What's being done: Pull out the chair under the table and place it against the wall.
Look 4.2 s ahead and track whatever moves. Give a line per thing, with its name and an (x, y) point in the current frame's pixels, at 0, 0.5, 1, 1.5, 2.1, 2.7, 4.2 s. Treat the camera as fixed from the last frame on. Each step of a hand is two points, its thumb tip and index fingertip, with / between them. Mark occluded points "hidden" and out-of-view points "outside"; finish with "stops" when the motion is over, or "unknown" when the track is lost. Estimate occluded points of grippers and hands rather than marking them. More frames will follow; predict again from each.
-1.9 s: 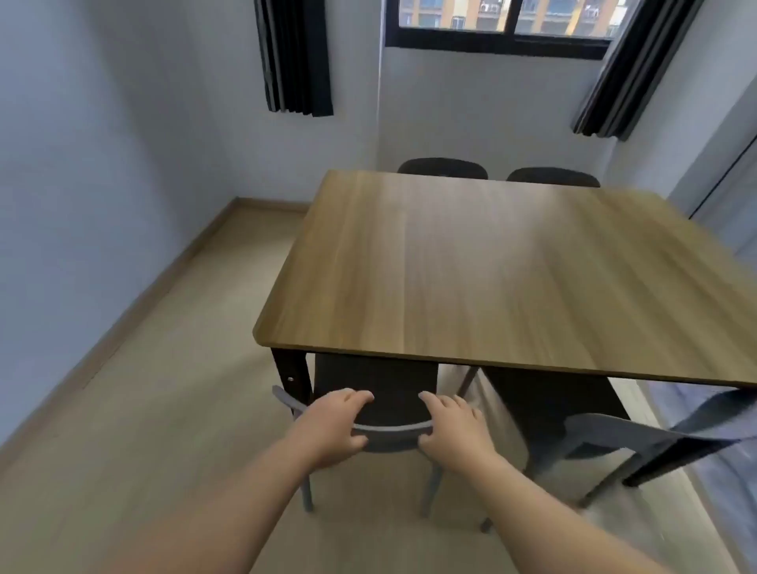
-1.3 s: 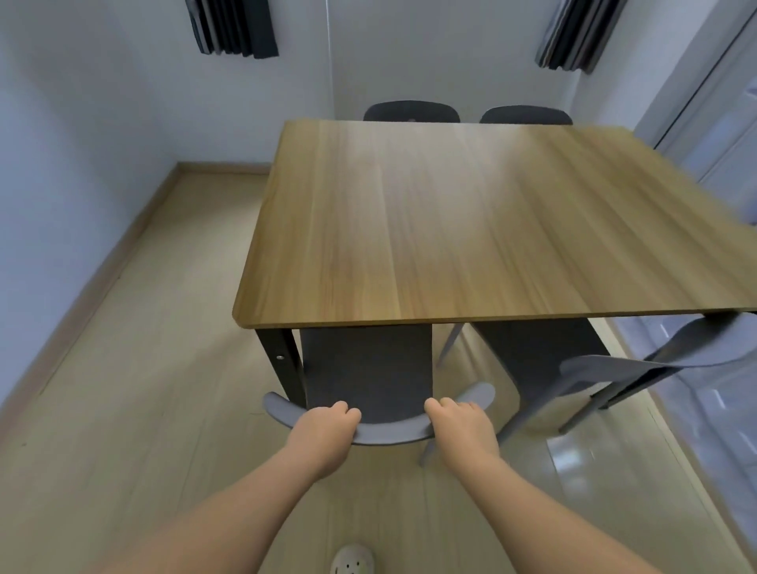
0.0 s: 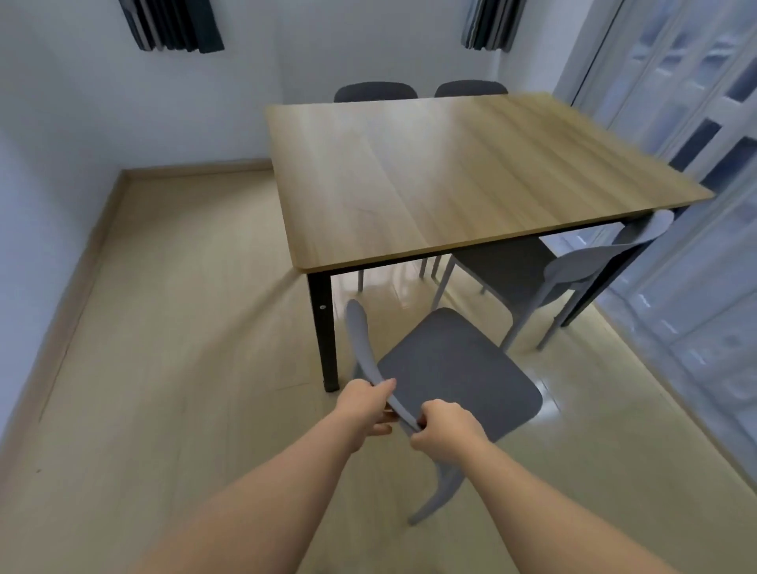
gray plastic chair: (435, 385) (440, 385) (417, 406) (365, 432) (138, 535) outside outside
left hand: (390, 385)/(392, 397) (385, 403)/(391, 412) (329, 429)/(338, 427) (229, 451)/(238, 445) outside outside outside
right hand: (422, 433)/(422, 433) (432, 427)/(414, 432) (385, 436)/(377, 445) (326, 458)/(318, 469) (79, 562)/(91, 567) outside outside

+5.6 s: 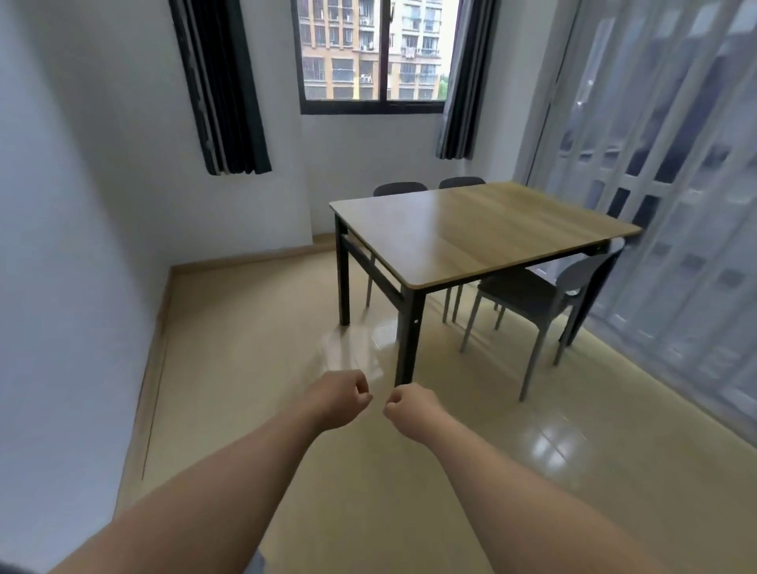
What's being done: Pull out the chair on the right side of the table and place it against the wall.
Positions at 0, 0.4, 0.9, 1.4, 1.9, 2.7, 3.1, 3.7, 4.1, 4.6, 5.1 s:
gray plastic chair: (535, 296) (535, 296) (535, 296) (535, 296) (546, 301) (554, 308) (579, 310) (613, 340) (623, 378) (604, 403) (539, 427)
left hand: (370, 390)/(367, 394) (550, 333)/(540, 334) (585, 259)/(579, 264) (600, 242)/(595, 245) (611, 255)/(605, 253) (615, 257)/(606, 264) (629, 268)/(619, 275) (621, 303)/(616, 310) (604, 325)/(602, 333) (538, 325)/(540, 335) (456, 341)/(454, 348)
right hand: (389, 402)/(384, 405) (566, 347)/(554, 353) (611, 271)/(603, 280) (613, 249)/(607, 255) (619, 249)/(609, 252) (623, 259)/(611, 263) (654, 273)/(636, 278) (666, 315)/(659, 317) (650, 344)/(643, 351) (564, 353)/(562, 360) (462, 369)/(465, 377)

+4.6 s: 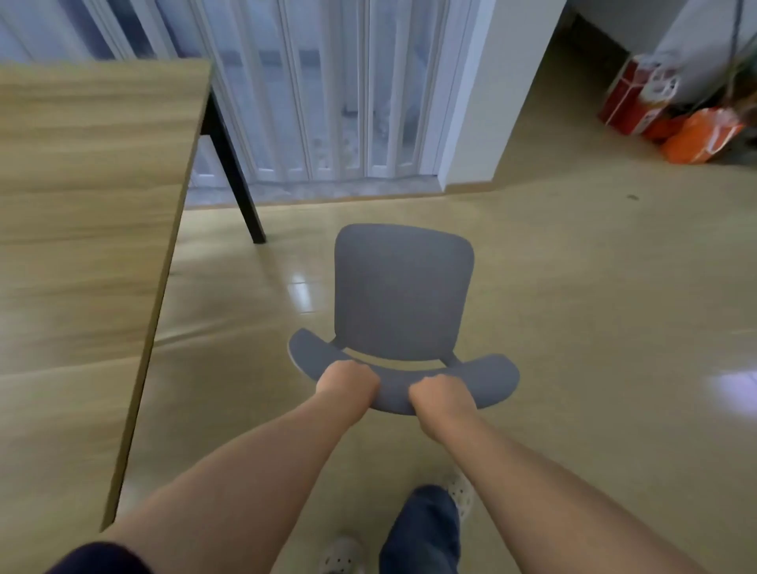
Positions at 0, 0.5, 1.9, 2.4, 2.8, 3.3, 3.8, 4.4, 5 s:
gray plastic chair: (400, 310) (414, 419) outside outside outside outside outside outside outside
left hand: (350, 381)/(356, 377) outside unknown
right hand: (431, 395)/(422, 391) outside unknown

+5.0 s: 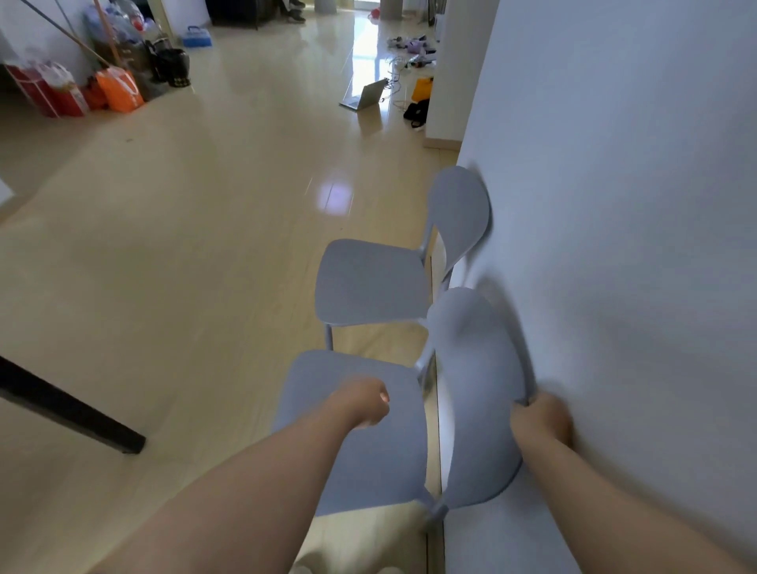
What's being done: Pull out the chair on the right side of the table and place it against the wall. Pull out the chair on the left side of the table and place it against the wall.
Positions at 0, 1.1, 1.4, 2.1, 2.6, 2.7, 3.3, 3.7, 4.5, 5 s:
gray plastic chair: (402, 426) (386, 444) outside stops
left hand: (378, 396)/(384, 392) (353, 426)/(358, 420) (296, 458)/(308, 470) outside unknown
right hand: (518, 401)/(524, 410) (491, 441)/(509, 422) (396, 472)/(388, 480) outside unknown

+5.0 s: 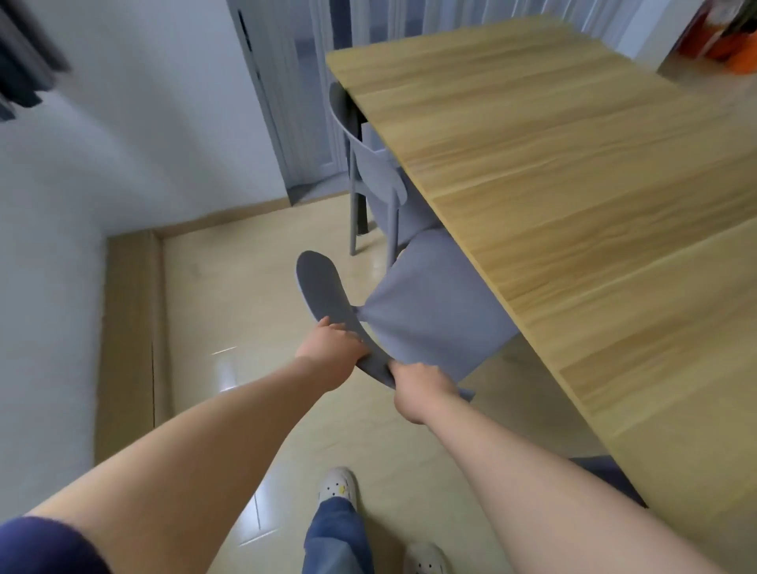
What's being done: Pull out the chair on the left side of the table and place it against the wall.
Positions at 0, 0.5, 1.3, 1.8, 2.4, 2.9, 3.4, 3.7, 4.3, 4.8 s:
gray plastic chair with white sticker: (408, 320) (392, 374) (416, 527) outside outside outside outside outside outside outside
left hand: (346, 349)/(367, 347) (353, 527)/(369, 505) outside outside outside outside outside outside unknown
right hand: (414, 385)/(400, 374) (456, 544)/(427, 524) outside outside outside outside outside outside outside unknown

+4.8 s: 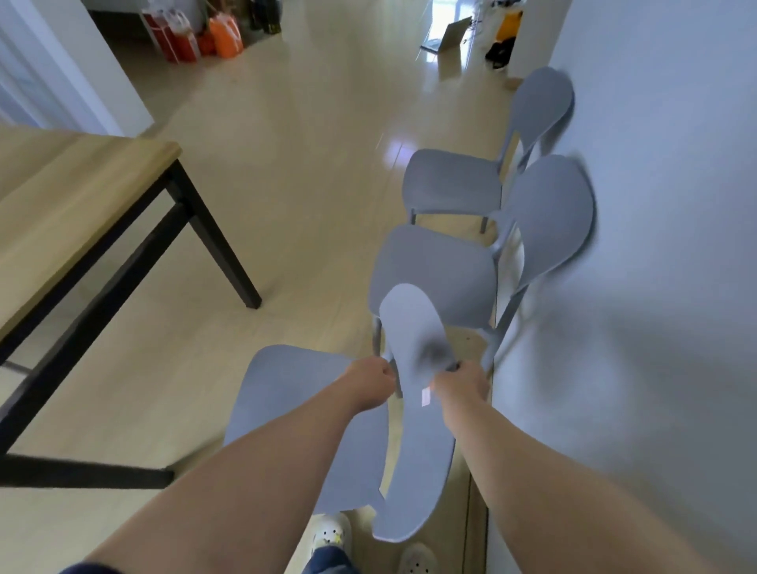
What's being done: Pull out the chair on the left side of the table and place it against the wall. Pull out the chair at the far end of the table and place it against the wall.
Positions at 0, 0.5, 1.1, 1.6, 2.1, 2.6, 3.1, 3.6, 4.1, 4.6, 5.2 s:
gray plastic chair with white sticker: (349, 420) (417, 430) (425, 431) (442, 462) (457, 484) (449, 516) (449, 516) hidden hidden hidden hidden
left hand: (384, 378)/(393, 387) (444, 387)/(455, 375) (480, 448)/(489, 456) (476, 489)/(487, 496) outside/(497, 557) outside outside outside outside outside outside
right hand: (447, 383)/(445, 383) (542, 401)/(529, 404) (534, 506)/(539, 508) outside outside outside outside outside outside outside outside

